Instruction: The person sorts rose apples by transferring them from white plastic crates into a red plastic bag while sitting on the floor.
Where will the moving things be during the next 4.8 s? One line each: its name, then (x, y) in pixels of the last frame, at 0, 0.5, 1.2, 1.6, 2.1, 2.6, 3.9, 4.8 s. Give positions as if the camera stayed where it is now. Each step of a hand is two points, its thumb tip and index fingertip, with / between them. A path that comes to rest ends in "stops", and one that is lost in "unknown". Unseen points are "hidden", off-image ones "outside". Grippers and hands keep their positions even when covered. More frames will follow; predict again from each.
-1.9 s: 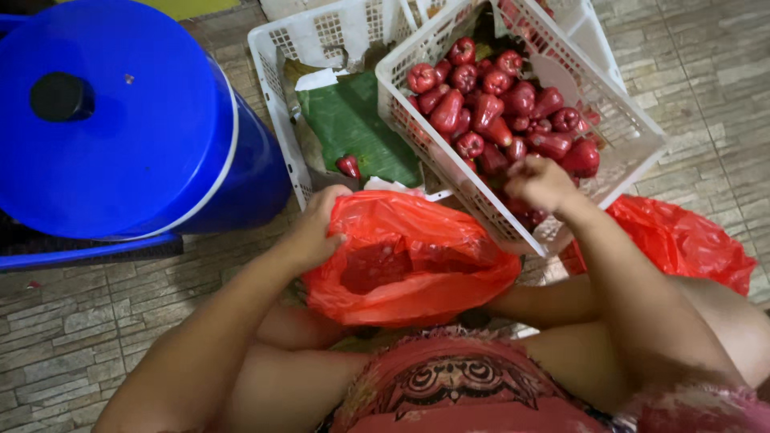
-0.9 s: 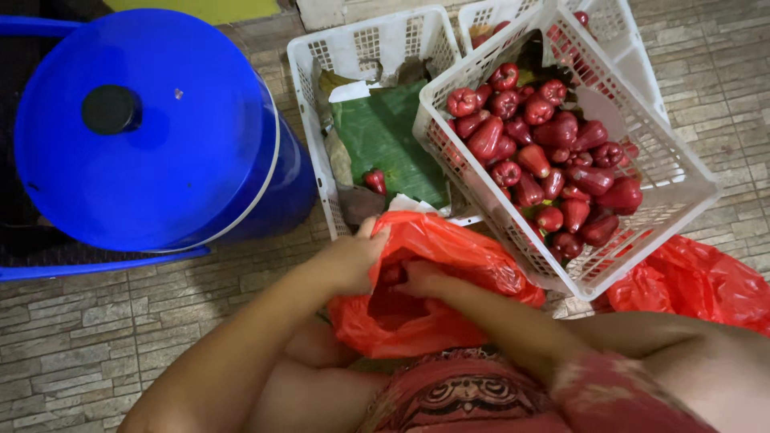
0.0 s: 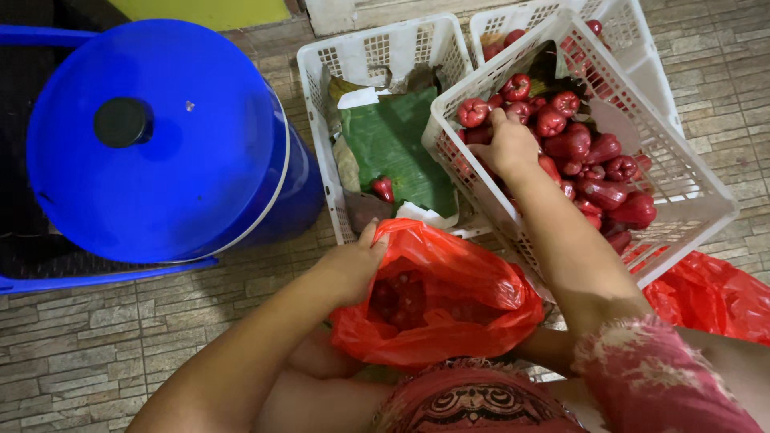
handful of red rose apples: (491, 138) (398, 290) hidden hidden hidden hidden hidden hidden
handful of red rose apples: (569, 142) (569, 142) (563, 131) (495, 179) hidden hidden hidden hidden
pair of red rose apples: (544, 174) (544, 174) (544, 174) (544, 174) (544, 174) (543, 163) (453, 240) hidden
right hand: (464, 155)/(489, 124) (400, 313)/(394, 274) (525, 138)/(541, 100) (481, 185)/(486, 154) (407, 306)/(387, 289) (524, 165)/(540, 146) (459, 192)/(421, 229) (524, 210)/(496, 167)

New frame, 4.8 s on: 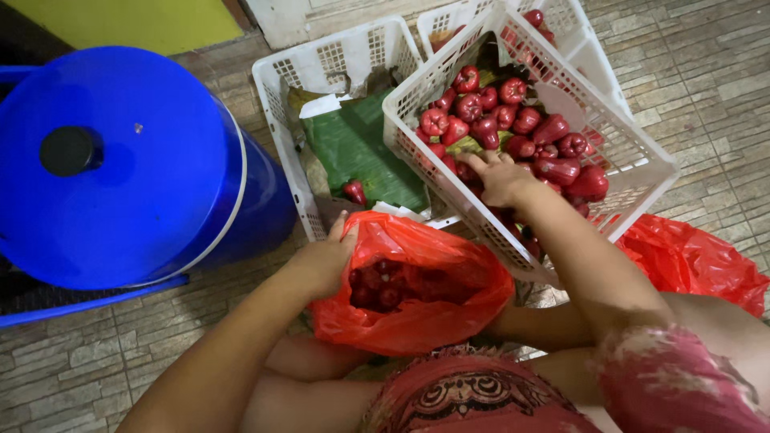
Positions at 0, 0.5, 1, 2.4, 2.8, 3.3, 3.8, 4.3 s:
handful of red rose apples: (479, 176) (496, 160) (379, 274) hidden hidden hidden hidden hidden
handful of red rose apples: (440, 125) (440, 125) (440, 125) (447, 135) (457, 128) hidden hidden hidden
right hand: (490, 194)/(459, 156) (484, 163)/(484, 128) (380, 289)/(362, 275) (452, 154)/(453, 120) (455, 150)/(455, 109) (373, 292)/(367, 274) (526, 199)/(504, 156) (510, 189)/(505, 160)

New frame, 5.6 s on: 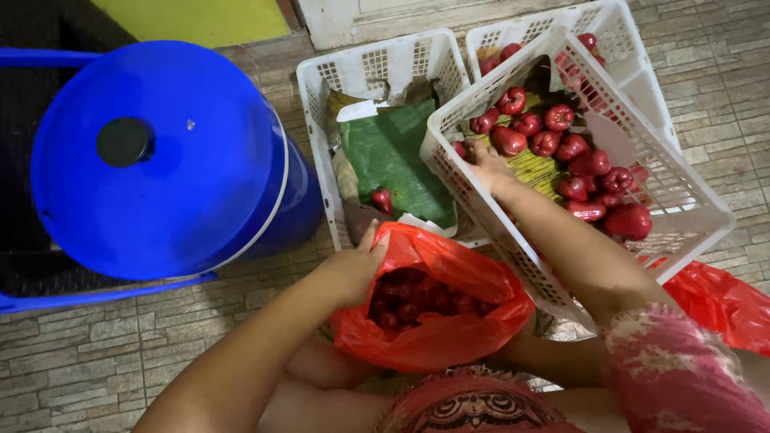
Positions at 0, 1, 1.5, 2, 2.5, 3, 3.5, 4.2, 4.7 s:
handful of red rose apples: (467, 154) (456, 278) hidden hidden hidden hidden hidden hidden hidden
handful of red rose apples: (508, 141) (508, 141) (508, 141) (504, 140) (493, 156) (500, 175) (496, 178) (486, 175) (433, 276)
right hand: (449, 160)/(466, 142) (410, 267)/(402, 252) (457, 207)/(438, 200) (482, 152)/(528, 118) (475, 176)/(513, 141) (484, 194)/(506, 156) (485, 190)/(510, 159) (474, 204)/(473, 169) (454, 303)/(412, 260)

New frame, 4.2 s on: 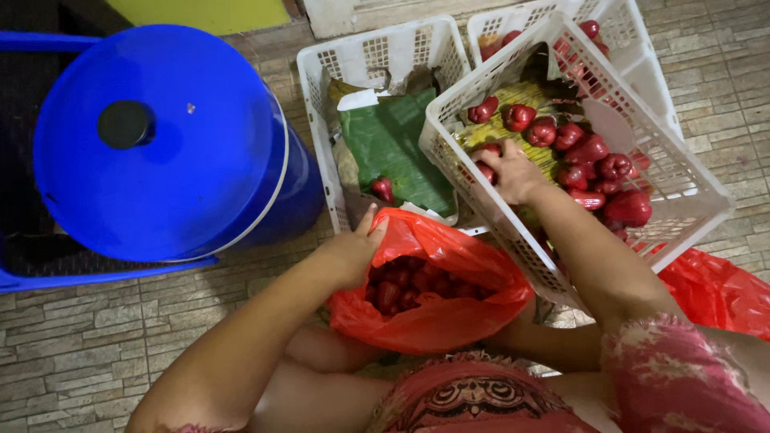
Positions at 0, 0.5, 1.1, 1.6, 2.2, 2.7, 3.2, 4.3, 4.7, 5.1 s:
red plastic bag: (428, 283) (427, 286) (427, 286) (431, 285) (426, 287) (421, 288) (424, 303) (416, 311) (420, 309) (427, 298)
handful of red rose apples: (486, 162) (431, 261) hidden hidden hidden hidden hidden hidden hidden hidden
bright red rose apple: (519, 117) (519, 117) (523, 118) (516, 107) (528, 96) (431, 146) (394, 295) hidden hidden hidden
dark red rose apple: (541, 132) (541, 132) (542, 127) (530, 132) (514, 140) (409, 173) (431, 211) (403, 187) (417, 185) (514, 103)
left hand: (360, 283)/(381, 222) (364, 286)/(382, 221) (350, 273)/(386, 242) (362, 278)/(392, 246) (355, 272)/(395, 244) (358, 283)/(388, 251) (361, 305)/(390, 276) (360, 327)/(384, 310) (361, 319)/(386, 301) (362, 290)/(380, 276)
right hand: (474, 192)/(473, 157) (453, 286)/(411, 244) (513, 134)/(530, 96) (523, 143)/(503, 114) (542, 137)/(535, 78) (428, 151)/(445, 121) (410, 320)/(388, 297) (406, 185)/(402, 181) (424, 192)/(395, 176) (493, 122)/(509, 105)

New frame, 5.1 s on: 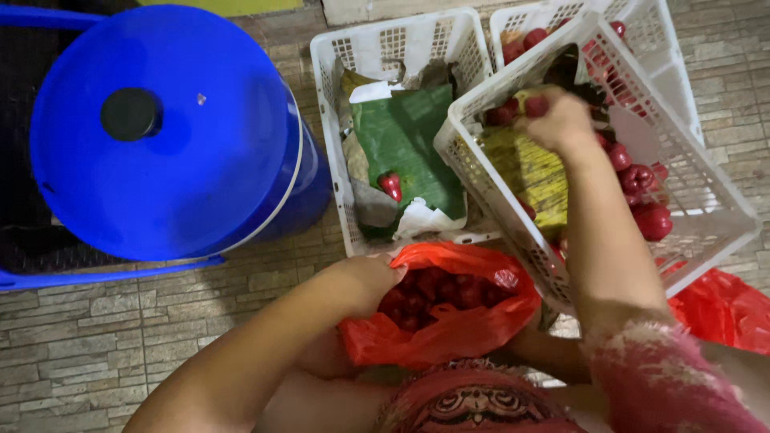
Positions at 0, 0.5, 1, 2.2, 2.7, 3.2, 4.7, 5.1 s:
red plastic bag: (438, 304) (438, 294) (433, 293) (439, 291) (440, 289) (440, 289) (438, 292) (443, 298)
white plastic crate with yellow leaf lining: (592, 171) (592, 171) (592, 171) (592, 171) (581, 192) (620, 162) stops
dark red rose apple: (537, 106) (508, 137) (420, 269) hidden hidden hidden hidden hidden
small red rose apple: (502, 113) (502, 112) (411, 272) hidden hidden hidden hidden hidden
handful of red rose apples: hidden hidden hidden hidden hidden (641, 229) (652, 235) (453, 304)
left hand: (373, 294)/(391, 279) (365, 286)/(390, 268) (368, 279)/(395, 241) (366, 275)/(407, 242) (390, 262)/(416, 235) (535, 256)/(535, 251) (471, 362)/(438, 340) (442, 368)/(457, 372)
right hand: (514, 125)/(532, 107) (484, 124)/(520, 107) (428, 297)/(420, 254) (614, 157)/(594, 123) (674, 182)/(690, 178) (683, 180)/(731, 151) (605, 231)/(592, 185) (426, 329)/(423, 293)

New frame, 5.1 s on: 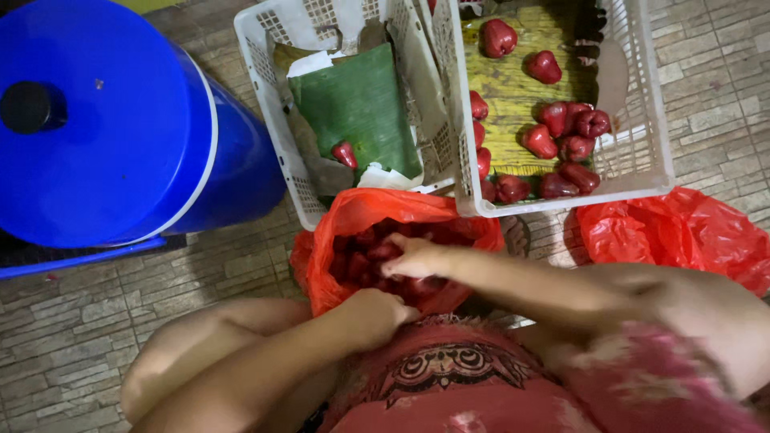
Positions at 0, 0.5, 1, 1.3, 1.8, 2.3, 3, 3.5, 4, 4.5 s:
handful of red rose apples: (478, 120) (479, 108) (494, 96) (394, 217) hidden hidden hidden hidden hidden hidden
handful of red rose apples: (563, 129) (563, 129) (563, 129) (563, 129) (563, 129) (541, 134) (438, 146) hidden hidden hidden
red rose apple: (576, 148) (576, 148) (576, 148) (576, 148) (576, 148) (576, 148) (576, 148) (576, 148) (536, 130) (502, 97)
left hand: (398, 317)/(416, 320) (371, 266)/(368, 232) (357, 227)/(351, 229) (347, 200)/(345, 202) (346, 207)/(343, 206) (349, 208)/(348, 209) (345, 194)/(345, 201) (352, 212)/(352, 211) (356, 211)/(356, 209) (348, 206)/(349, 209)
right hand: (379, 283)/(379, 252) (469, 86)/(491, 69) (487, 97)/(494, 65) (383, 223)/(355, 193) (507, 142)/(527, 75) (525, 167)/(547, 120) (456, 195)/(420, 140) (429, 167)/(414, 160) (536, 131)/(531, 107) (514, 100)/(492, 80)

